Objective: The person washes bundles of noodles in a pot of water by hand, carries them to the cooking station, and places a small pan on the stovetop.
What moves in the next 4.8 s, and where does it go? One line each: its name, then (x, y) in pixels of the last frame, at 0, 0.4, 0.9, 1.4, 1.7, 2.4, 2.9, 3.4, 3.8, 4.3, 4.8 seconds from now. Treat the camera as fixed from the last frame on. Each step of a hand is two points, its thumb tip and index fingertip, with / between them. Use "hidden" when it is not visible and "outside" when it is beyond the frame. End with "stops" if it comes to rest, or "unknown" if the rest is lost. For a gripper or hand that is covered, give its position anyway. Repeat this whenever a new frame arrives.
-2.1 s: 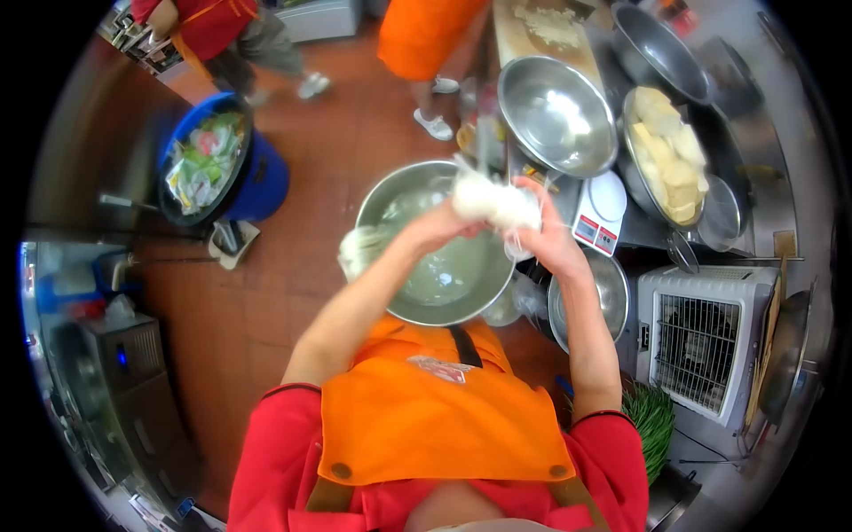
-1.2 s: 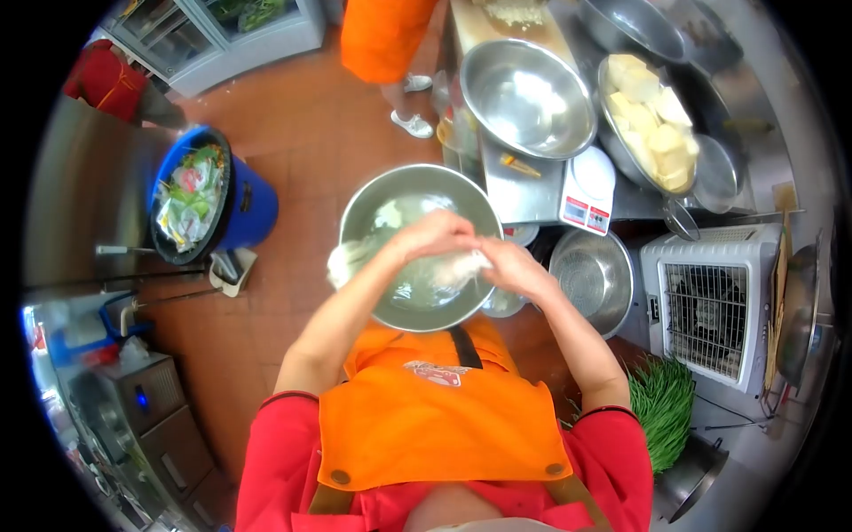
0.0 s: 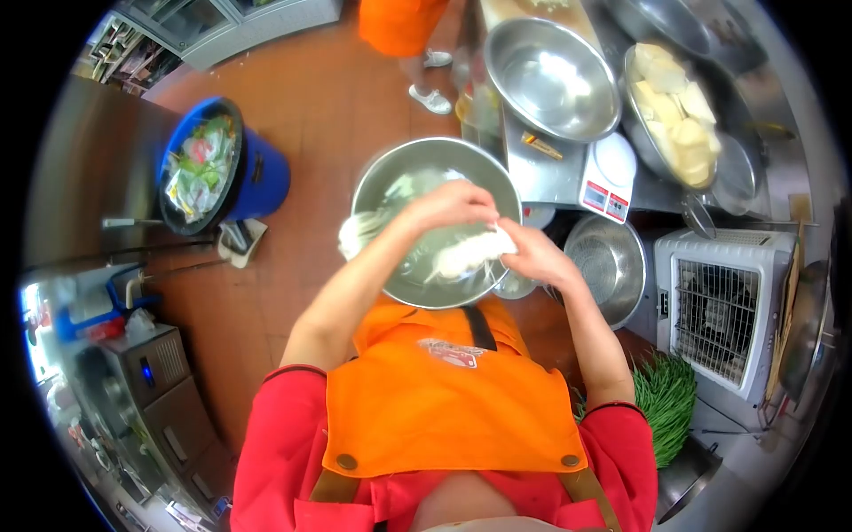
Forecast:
white noodle bundle: (475, 251) (494, 210) (514, 241) (504, 223) (491, 208) (592, 210) (614, 153) (624, 167) (624, 167) (624, 167) (621, 156)
left hand: (493, 216)/(492, 221) (498, 249)/(495, 253) (503, 254)/(501, 253) (501, 245)/(503, 254) (489, 226)/(484, 223) (559, 233)/(564, 221) (460, 255)/(464, 248) (477, 254)/(479, 248) (455, 257)/(446, 231) (445, 272)/(438, 262) (467, 260)/(459, 258)
right hand: (504, 253)/(494, 227) (517, 230)/(516, 209) (527, 253)/(524, 234) (534, 245)/(537, 221) (511, 253)/(530, 223) (596, 218)/(606, 196) (622, 171)/(630, 144) (645, 181)/(660, 159) (657, 194)/(665, 182) (642, 188)/(650, 174) (622, 179)/(631, 152)

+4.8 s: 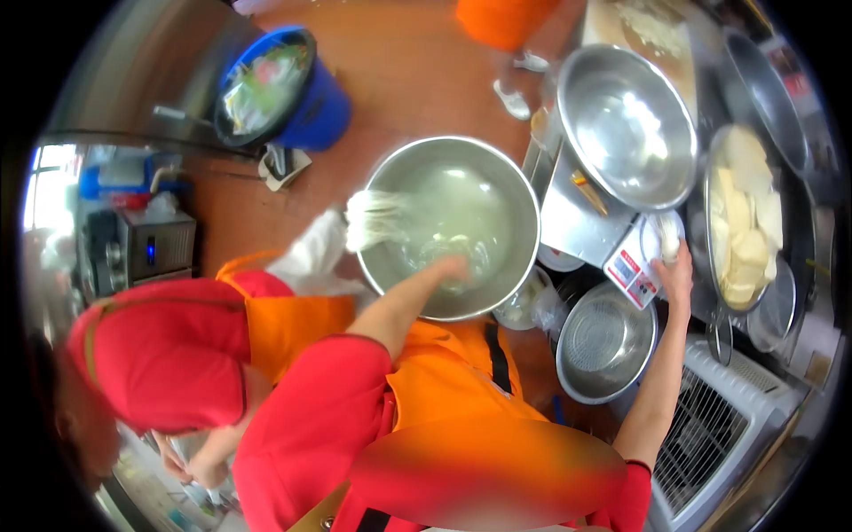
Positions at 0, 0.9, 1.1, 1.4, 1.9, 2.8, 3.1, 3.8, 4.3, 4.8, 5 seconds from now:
white noodle bundle: (668, 239) (517, 265) (461, 269) (474, 276) (476, 296) (499, 252) (525, 254) (503, 252) (464, 289) (512, 257) (464, 305)
left hand: (469, 276)/(464, 270) (461, 258)/(460, 260) (446, 255)/(455, 255) (431, 257)/(434, 252) (403, 251)/(408, 249) (431, 257)/(442, 266) (429, 248)/(436, 254) (451, 284)/(475, 275) (457, 290)/(457, 291) (475, 308)/(472, 312) (467, 273)/(469, 275)
right hand: (658, 264)/(680, 239) (513, 296)/(514, 257) (469, 308)/(467, 270) (478, 312)/(476, 279) (472, 345)/(464, 282) (511, 271)/(502, 237) (494, 350)/(488, 263) (492, 311)/(488, 256) (502, 305)/(489, 275) (521, 308)/(535, 266) (488, 340)/(478, 302)

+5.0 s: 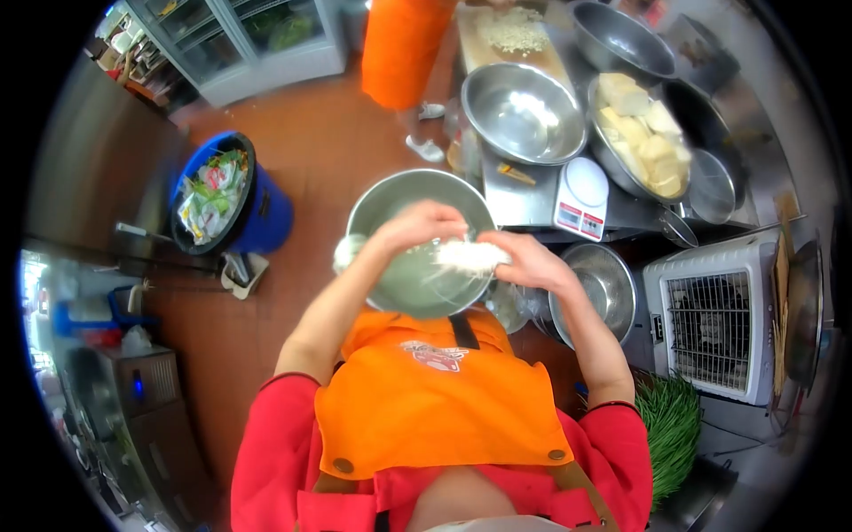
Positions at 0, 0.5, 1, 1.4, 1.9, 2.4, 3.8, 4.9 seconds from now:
white noodle bundle: (470, 257) (458, 275) (473, 252) (525, 247) (587, 179) (590, 181) (583, 176) (503, 311)
left hand: (462, 230)/(464, 234) (469, 236)/(469, 238) (481, 229)/(478, 236) (495, 244)/(498, 246) (406, 256)/(410, 258) (410, 258)/(415, 258) (415, 267)/(420, 267) (420, 251)/(418, 252)
right hand: (499, 267)/(479, 243) (487, 277)/(473, 253) (503, 264)/(488, 233) (551, 260)/(536, 234) (600, 191)/(598, 175) (604, 198)/(608, 174) (589, 189)/(593, 176) (501, 322)/(509, 319)

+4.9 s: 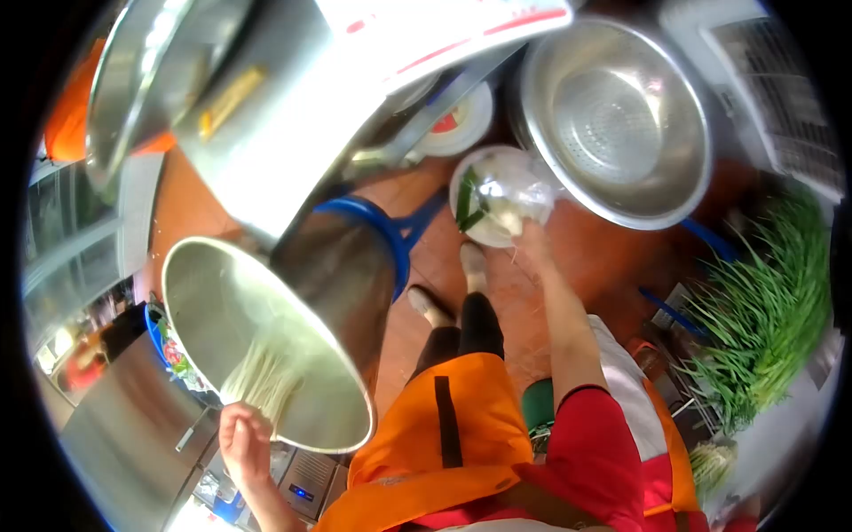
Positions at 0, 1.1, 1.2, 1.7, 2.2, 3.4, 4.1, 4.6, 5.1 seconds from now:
white noodle bundle: (260, 382) (260, 382) (260, 382) (266, 401) (238, 442) (186, 435) (226, 424) (240, 430) (224, 426)
left hand: (241, 421)/(246, 412) (220, 411)/(234, 392) (234, 384)/(258, 367) (246, 395)/(263, 395) (229, 484)/(227, 468) (187, 514)/(174, 487) (170, 464)/(164, 448) (213, 444)/(214, 440) (207, 489)/(210, 472)
right hand: (514, 238)/(523, 220) (396, 476)/(391, 458) (305, 504)/(301, 490) (252, 478)/(246, 458) (240, 494)/(225, 471) (188, 505)/(180, 482) (196, 469)/(200, 453) unknown

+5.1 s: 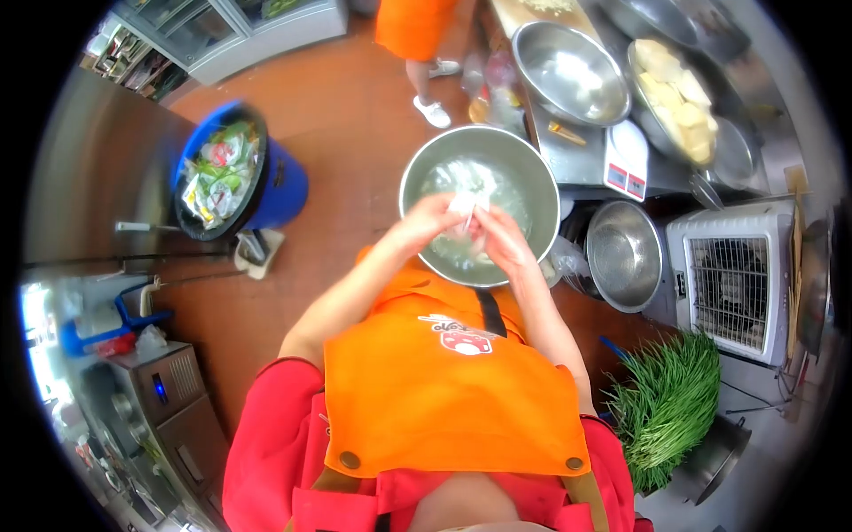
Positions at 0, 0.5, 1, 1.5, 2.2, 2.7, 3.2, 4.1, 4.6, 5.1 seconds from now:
white noodle bundle: (467, 206) (472, 215) (472, 215) (549, 201) (554, 182) (611, 141) (536, 154) (514, 94) (538, 189) (546, 180)
left hand: (469, 212)/(476, 209) (472, 226)/(471, 221) (426, 209)/(435, 201) (370, 247)/(372, 242) (552, 207)/(587, 156) (574, 137)/(565, 151) (577, 158)/(577, 179) (527, 74)/(526, 84) (507, 214)/(498, 210) (537, 174)/(542, 180)
right hand: (478, 210)/(470, 207) (479, 220)/(477, 218) (529, 210)/(524, 205) (620, 182)/(613, 178) (548, 187)/(538, 178) (635, 156)/(608, 144) (509, 239)/(521, 212) (559, 211)/(549, 215) (623, 176)/(610, 176) (604, 181)/(563, 175)

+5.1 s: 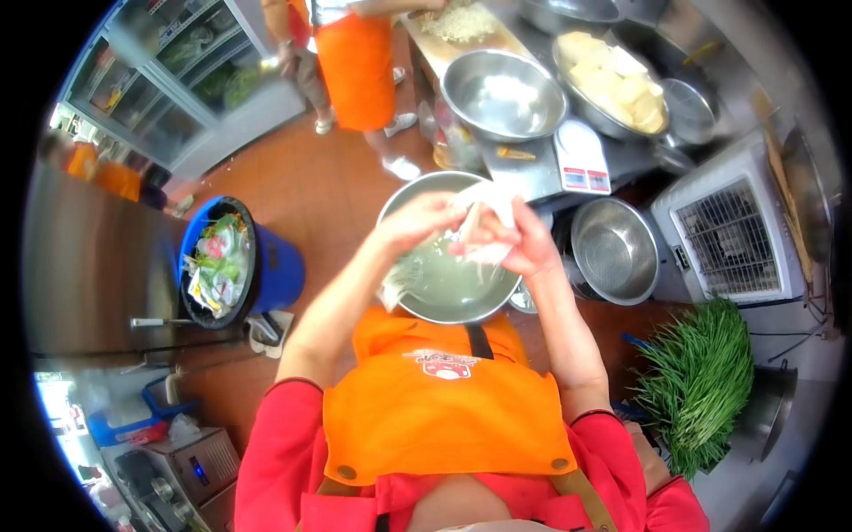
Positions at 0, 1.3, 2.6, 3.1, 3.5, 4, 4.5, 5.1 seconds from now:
white noodle bundle: (485, 209) (483, 169) (476, 236) (473, 244) (459, 237) (469, 250) (454, 235) (435, 230)
left hand: (466, 208)/(476, 211) (480, 230)/(486, 229) (467, 250)/(481, 231) (458, 236)/(467, 224) (457, 232)/(463, 220) (466, 250)/(473, 237) (471, 242)/(475, 233) (440, 219)/(444, 215)
right hand: (522, 193)/(481, 202) (488, 152)/(470, 156) (477, 241)/(470, 241) (470, 258)/(469, 240) (456, 271)/(471, 226) (467, 268)/(475, 248) (455, 268)/(466, 259) (455, 260)/(477, 229)

